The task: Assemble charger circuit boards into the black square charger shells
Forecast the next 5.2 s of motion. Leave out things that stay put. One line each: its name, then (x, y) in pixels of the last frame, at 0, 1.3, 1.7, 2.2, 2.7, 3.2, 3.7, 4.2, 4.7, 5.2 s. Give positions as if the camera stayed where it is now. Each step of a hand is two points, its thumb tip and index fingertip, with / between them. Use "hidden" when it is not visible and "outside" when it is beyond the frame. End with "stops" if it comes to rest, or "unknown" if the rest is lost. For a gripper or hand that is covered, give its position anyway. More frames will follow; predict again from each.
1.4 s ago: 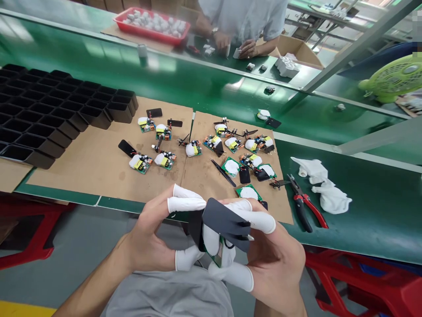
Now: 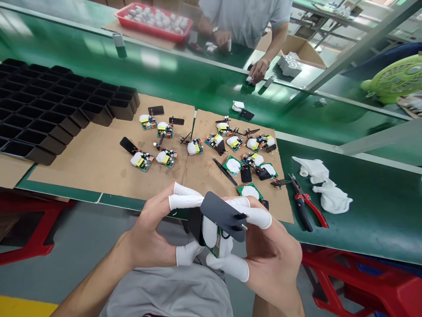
black square charger shell: (195, 225) (234, 149) (231, 154) (231, 155) (233, 155) (235, 154) (237, 153) (234, 153) (231, 152) (231, 154)
green circuit board with plug cap: (211, 232) (248, 145) (244, 154) (264, 148) (240, 155) (235, 153) (244, 150) (256, 146) (250, 147) (247, 147)
left hand: (200, 240)/(208, 204) (236, 164)/(244, 137) (230, 173)/(238, 141) (225, 169)/(236, 142) (234, 182)/(247, 143) (229, 178)/(232, 140) (235, 172)/(242, 134) (237, 175)/(248, 131) stops
right hand: (203, 252)/(223, 215) (232, 163)/(247, 122) (224, 173)/(236, 132) (267, 171)/(283, 133) (243, 172)/(264, 147) (240, 169)/(234, 134) unknown

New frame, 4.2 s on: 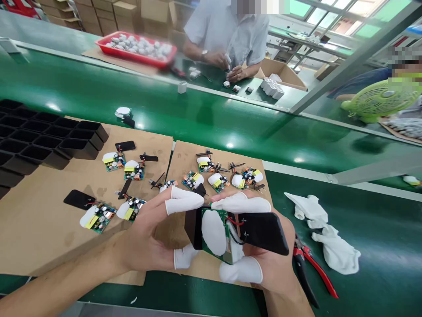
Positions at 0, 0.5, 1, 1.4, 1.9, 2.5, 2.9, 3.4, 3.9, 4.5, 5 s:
black square charger shell: (194, 227) (191, 225) (190, 226) (190, 226) (189, 224) (191, 218) (194, 217) (189, 219) stops
green circuit board with plug cap: (216, 232) (209, 230) (205, 229) (204, 227) (202, 225) (199, 220) (208, 237) (201, 227) (198, 226) stops
left hand: (201, 253)/(207, 203) (201, 250)/(208, 200) (202, 252)/(208, 199) (202, 250)/(206, 200) (201, 250)/(205, 199) (197, 238)/(199, 199) (194, 235)/(197, 199) (198, 239)/(198, 202) (198, 237)/(199, 203) stops
right hand: (216, 293)/(224, 208) (198, 281)/(214, 209) (194, 267)/(209, 211) (192, 268)/(205, 206) (185, 261)/(199, 210) (183, 243)/(192, 201) (198, 279)/(218, 217) (193, 268)/(208, 211) (188, 259)/(202, 207) (191, 262)/(205, 202) (191, 260)/(205, 199)

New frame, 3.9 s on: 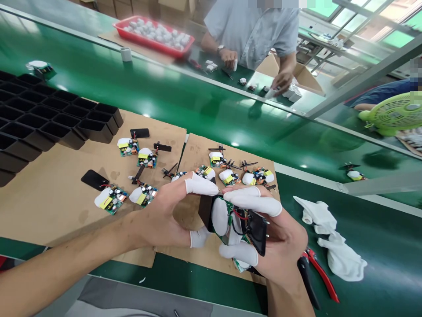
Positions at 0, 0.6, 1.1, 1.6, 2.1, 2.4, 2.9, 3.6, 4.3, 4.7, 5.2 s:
green circuit board with plug cap: (222, 217) (221, 217) (221, 217) (220, 216) (219, 214) (221, 213) (223, 217) (235, 227) (226, 222) stops
right hand: (208, 249)/(228, 199) (211, 251)/(232, 195) (210, 250)/(231, 192) (211, 246)/(230, 193) (210, 239)/(228, 197) (211, 241)/(230, 197) (213, 255)/(236, 199) (237, 279)/(242, 201) (215, 258)/(236, 200) (217, 254)/(235, 198) (216, 253)/(235, 197)

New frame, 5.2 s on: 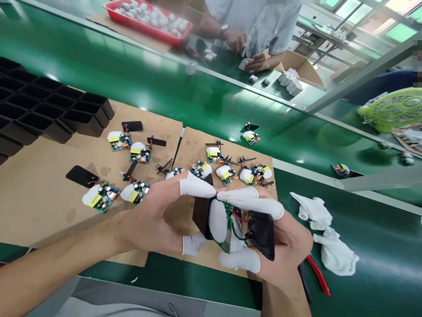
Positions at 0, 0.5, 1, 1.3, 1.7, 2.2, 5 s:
green circuit board with plug cap: (220, 222) (220, 221) (219, 219) (218, 218) (218, 218) (216, 218) (191, 227)
green circuit board with plug cap: (340, 170) (340, 170) (340, 170) (340, 170) (340, 170) (340, 170) (254, 119)
right hand: (210, 257)/(232, 197) (211, 254)/(231, 198) (206, 251)/(231, 194) (205, 253)/(229, 196) (204, 250)/(230, 197) (201, 248)/(225, 192) (241, 127)/(244, 122)

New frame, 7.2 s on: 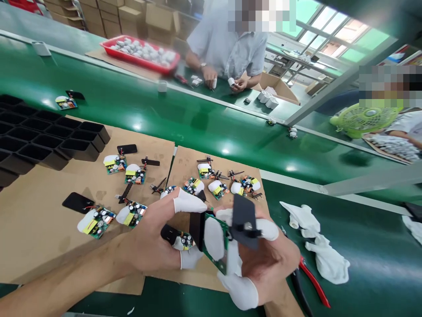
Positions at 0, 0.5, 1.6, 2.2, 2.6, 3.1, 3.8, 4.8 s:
black square charger shell: (198, 229) (203, 233) (195, 231) (195, 228) (196, 220) (195, 304) outside outside
green circuit board with plug cap: (215, 240) (229, 244) (208, 234) (206, 233) (204, 225) (207, 306) outside outside
left hand: (199, 239)/(210, 211) (197, 243)/(205, 214) (200, 244)/(210, 215) (191, 242)/(207, 209) (192, 238)/(202, 204) outside/(205, 279) outside outside/(141, 281)
right hand: (208, 267)/(230, 227) (216, 286)/(239, 219) (202, 264)/(220, 228) (194, 257)/(206, 221) (188, 246)/(198, 211) outside/(210, 274) outside outside/(150, 296)

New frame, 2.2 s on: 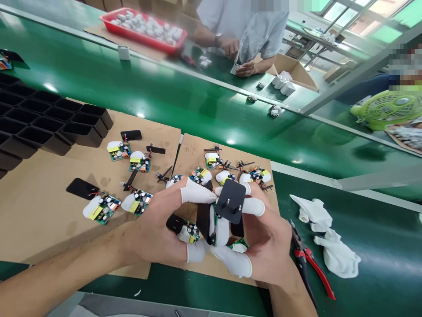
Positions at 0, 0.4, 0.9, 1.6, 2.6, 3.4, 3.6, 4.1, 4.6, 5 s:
black square charger shell: (205, 221) (205, 213) (207, 304) outside (152, 310) (123, 289) (121, 298) (117, 290) (101, 276) (108, 275)
green circuit board with plug cap: (216, 227) (214, 218) (220, 305) outside (152, 310) (122, 281) (120, 288) (115, 281) (99, 270) (104, 270)
black tweezers: hidden hidden hidden (209, 231) (209, 231) (209, 231) (209, 226) (199, 286) outside outside
left hand: (200, 235)/(220, 202) (200, 230)/(213, 196) outside/(221, 283) outside outside/(147, 272) outside/(122, 256) outside/(115, 260) outside/(111, 264) (106, 300)/(92, 259) (114, 294)/(96, 266)
right hand: (203, 250)/(217, 214) (196, 238)/(208, 203) (190, 313)/(225, 274) unknown

